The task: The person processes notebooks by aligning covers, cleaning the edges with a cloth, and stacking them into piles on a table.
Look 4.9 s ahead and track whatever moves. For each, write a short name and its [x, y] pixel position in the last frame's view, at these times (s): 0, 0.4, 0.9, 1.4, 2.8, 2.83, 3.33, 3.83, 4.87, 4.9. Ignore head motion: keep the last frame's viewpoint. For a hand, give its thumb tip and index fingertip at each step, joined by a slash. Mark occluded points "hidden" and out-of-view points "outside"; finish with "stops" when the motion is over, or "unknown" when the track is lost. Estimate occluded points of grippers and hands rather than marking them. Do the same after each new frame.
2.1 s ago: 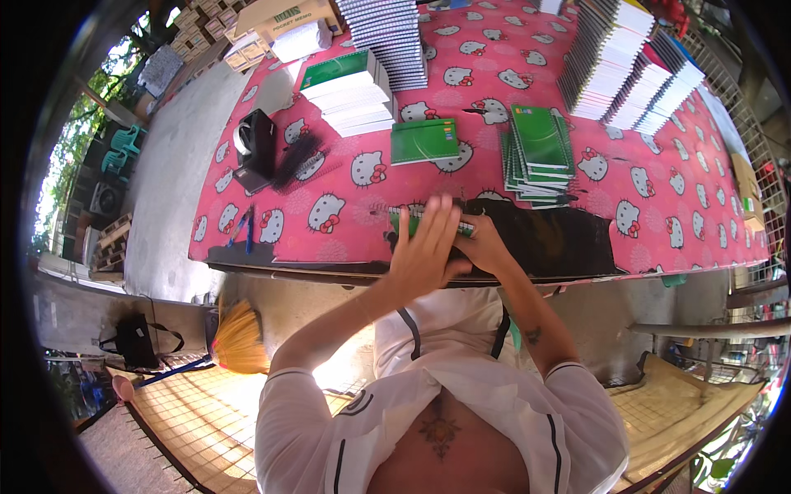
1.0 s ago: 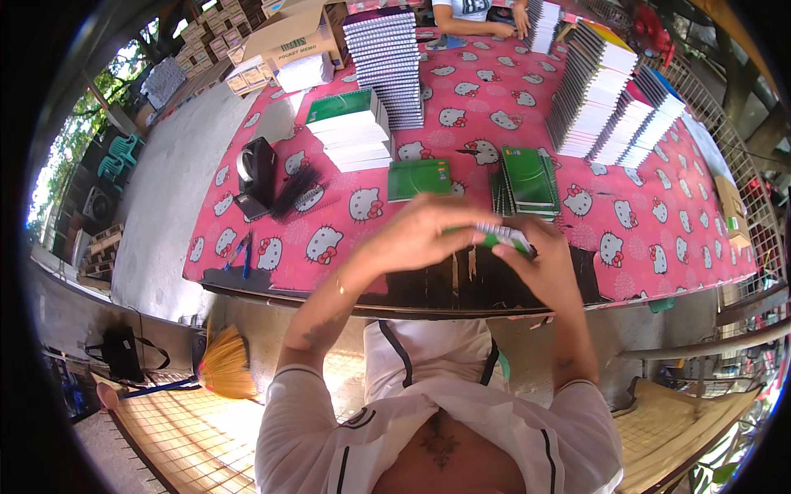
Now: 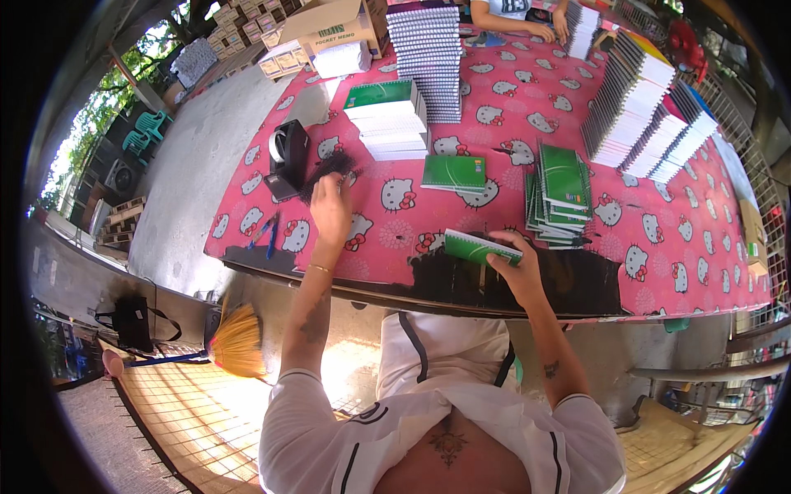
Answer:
green spiral pocket notebook: [481, 249] [475, 248] [475, 250] [480, 250] [471, 254] [469, 254] [456, 261] [478, 267] [581, 166] [574, 170]
left hand: [348, 185]/[344, 178] [429, 238]/[432, 227] [438, 242]/[437, 225] [466, 276]/[451, 231] [485, 306]/[478, 256] [482, 320]/[478, 273] [489, 304]/[475, 249] [478, 271]/[481, 250] [456, 186]/[459, 173] [455, 188]/[459, 176]
right hand: [488, 255]/[489, 243] [484, 256]/[483, 244] [486, 260]/[483, 249] [488, 253]/[488, 241] [481, 263]/[475, 248] [482, 262]/[477, 248] [471, 274]/[466, 255] [470, 276]/[470, 259] [584, 174]/[608, 150] [579, 176]/[608, 152]

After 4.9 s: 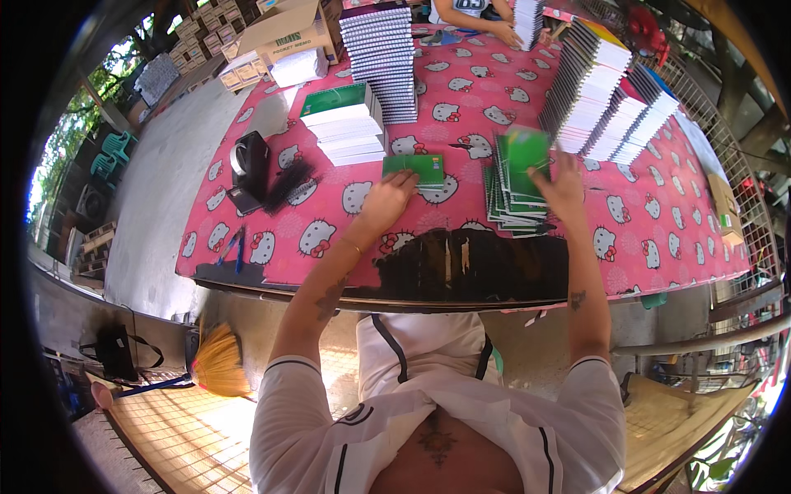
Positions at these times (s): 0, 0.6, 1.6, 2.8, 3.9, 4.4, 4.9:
green spiral pocket notebook: [414, 170] [436, 247] [438, 246] [436, 258] [427, 262] [420, 263] [434, 261]
left hand: [412, 188]/[414, 176] [315, 195]/[311, 184] [384, 238]/[384, 229] [427, 267]/[399, 217] [445, 308]/[433, 262] [456, 297]/[441, 247] [445, 265]/[443, 242]
right hand: [535, 164]/[562, 137] [452, 253]/[461, 224] [446, 252]/[442, 237] [440, 259]/[435, 245] [440, 268]/[434, 252] [438, 272]/[431, 255] [444, 272]/[441, 251]

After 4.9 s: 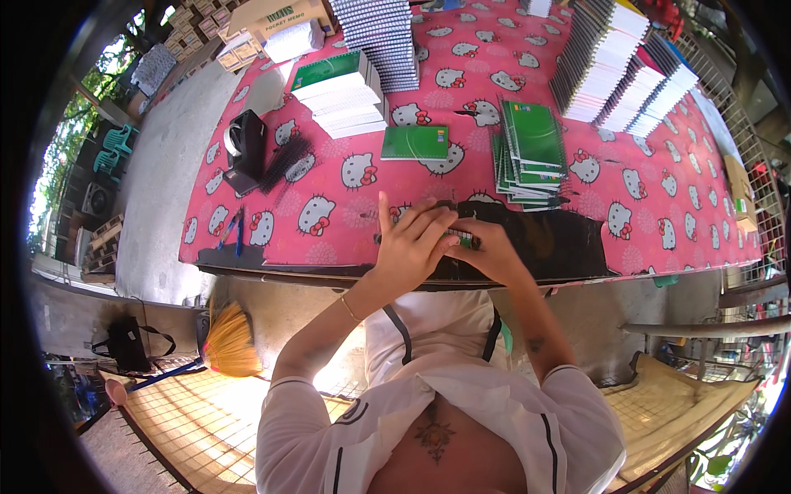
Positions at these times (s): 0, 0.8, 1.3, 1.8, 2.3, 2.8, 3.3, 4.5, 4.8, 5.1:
green spiral pocket notebook: [442, 235] [475, 209] [536, 132] stops
green spiral pocket notebook: [415, 142] [415, 142] [433, 156] [446, 221] [437, 226] [439, 231] [438, 230] [450, 231] stops
left hand: [454, 240]/[452, 215] [447, 169]/[450, 150] [420, 179]/[429, 162] [339, 181]/[327, 163] [296, 171]/[291, 169] [376, 202]/[372, 191] [395, 223]/[397, 209] [430, 235]/[413, 184] [436, 244]/[409, 190] [441, 251]/[417, 200]
right hand: [452, 247]/[449, 224] [496, 217]/[494, 187] [464, 211]/[484, 161] [465, 227]/[467, 216] [455, 232]/[448, 213] [454, 241]/[446, 223] [455, 237]/[448, 217] [457, 234]/[452, 219] [452, 234]/[446, 217] [451, 234]/[445, 217]

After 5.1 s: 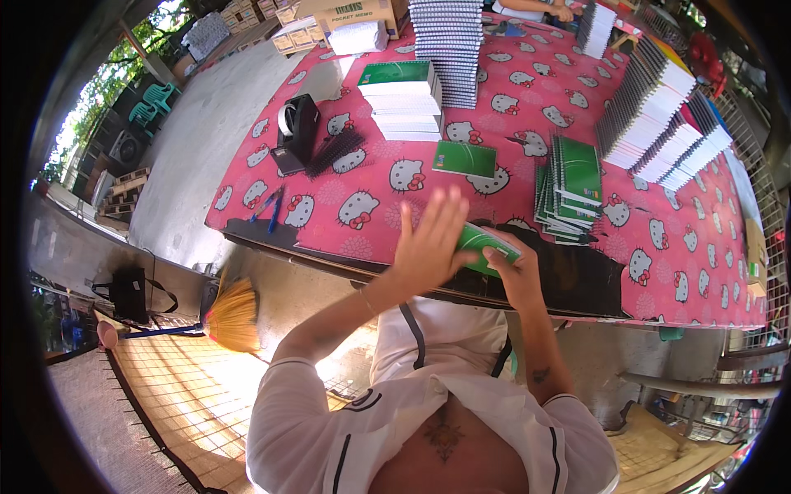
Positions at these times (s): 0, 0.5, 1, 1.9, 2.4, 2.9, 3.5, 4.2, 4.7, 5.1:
green spiral pocket notebook: [483, 248] [472, 255] [475, 251] [457, 246] [477, 253] [484, 257] [577, 172] stops
green spiral pocket notebook: [465, 159] [465, 159] [465, 159] [465, 159] [465, 159] [465, 159] [474, 212] [479, 237] stops
left hand: [474, 266]/[462, 213] [458, 247]/[458, 234] [469, 268]/[458, 220] [486, 299]/[479, 247] [481, 257]/[484, 239] [471, 251]/[474, 236] [479, 235]/[484, 195] [350, 161]/[346, 151] [352, 150]/[348, 136] [332, 154]/[324, 148]
right hand: [487, 251]/[483, 235] [483, 257]/[477, 240] [476, 254]/[471, 237] [473, 264]/[468, 244] [491, 262]/[489, 247] [503, 251]/[510, 233] [592, 184]/[615, 158] [503, 249]/[504, 231] [494, 242]/[504, 227] [493, 245]/[498, 234]

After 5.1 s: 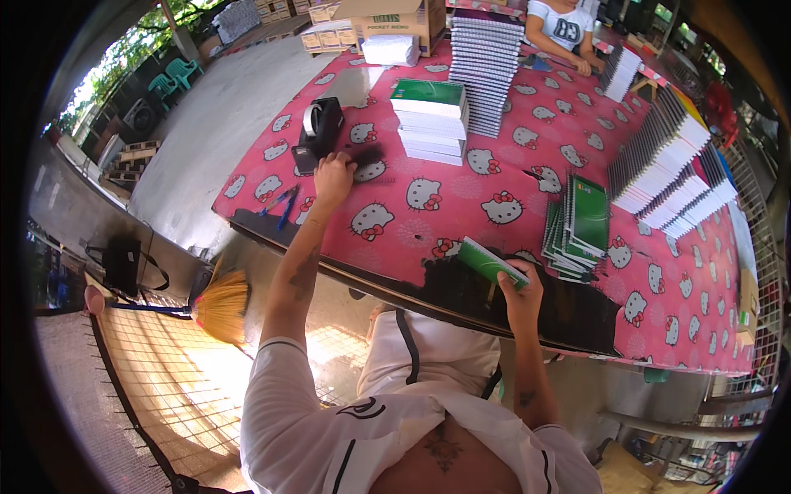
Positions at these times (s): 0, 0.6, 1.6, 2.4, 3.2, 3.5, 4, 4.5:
green spiral pocket notebook: [492, 264] [489, 266] [490, 271] [489, 275] [489, 281] stops
left hand: [354, 161]/[347, 154] [384, 191]/[388, 178] [456, 242]/[456, 236] [461, 256]/[468, 243] [464, 261]/[471, 250] [464, 264]/[462, 248] [476, 285]/[464, 231] [479, 297]/[469, 243]
right hand: [502, 274]/[508, 264] [499, 276]/[501, 263] [500, 281]/[499, 266] [500, 286]/[498, 272] [502, 290]/[499, 276] [498, 290]/[497, 274] [494, 288]/[494, 271] [487, 287]/[485, 271]

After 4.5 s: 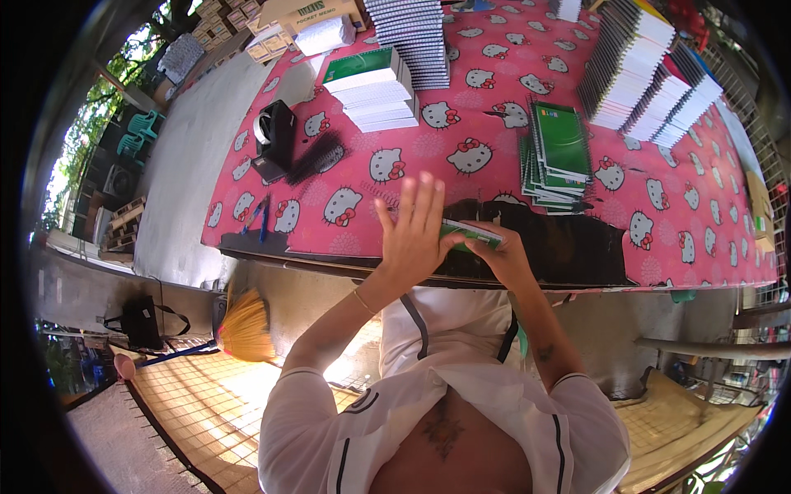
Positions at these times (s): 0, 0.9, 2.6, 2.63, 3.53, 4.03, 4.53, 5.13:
green spiral pocket notebook: [465, 235] [442, 232] [469, 221] [473, 216] [555, 132] [543, 162] [508, 241] [522, 262]
stack of green spiral notebooks: [554, 167] [554, 167] [554, 167] [554, 167] [551, 164] [545, 184] [553, 238] [565, 253]
left hand: [464, 255]/[436, 202] [474, 277]/[451, 226] [459, 219]/[475, 203] [462, 212]/[479, 196] [515, 112]/[509, 90] [528, 132]/[548, 139] [554, 150]/[600, 201] [593, 188]/[612, 228]
right hand: [468, 243]/[462, 227] [457, 245]/[449, 224] [497, 219]/[502, 211] [503, 215]/[507, 205] [589, 124]/[568, 132] [562, 162]/[568, 145] [520, 263]/[610, 258] [520, 282]/[617, 279]

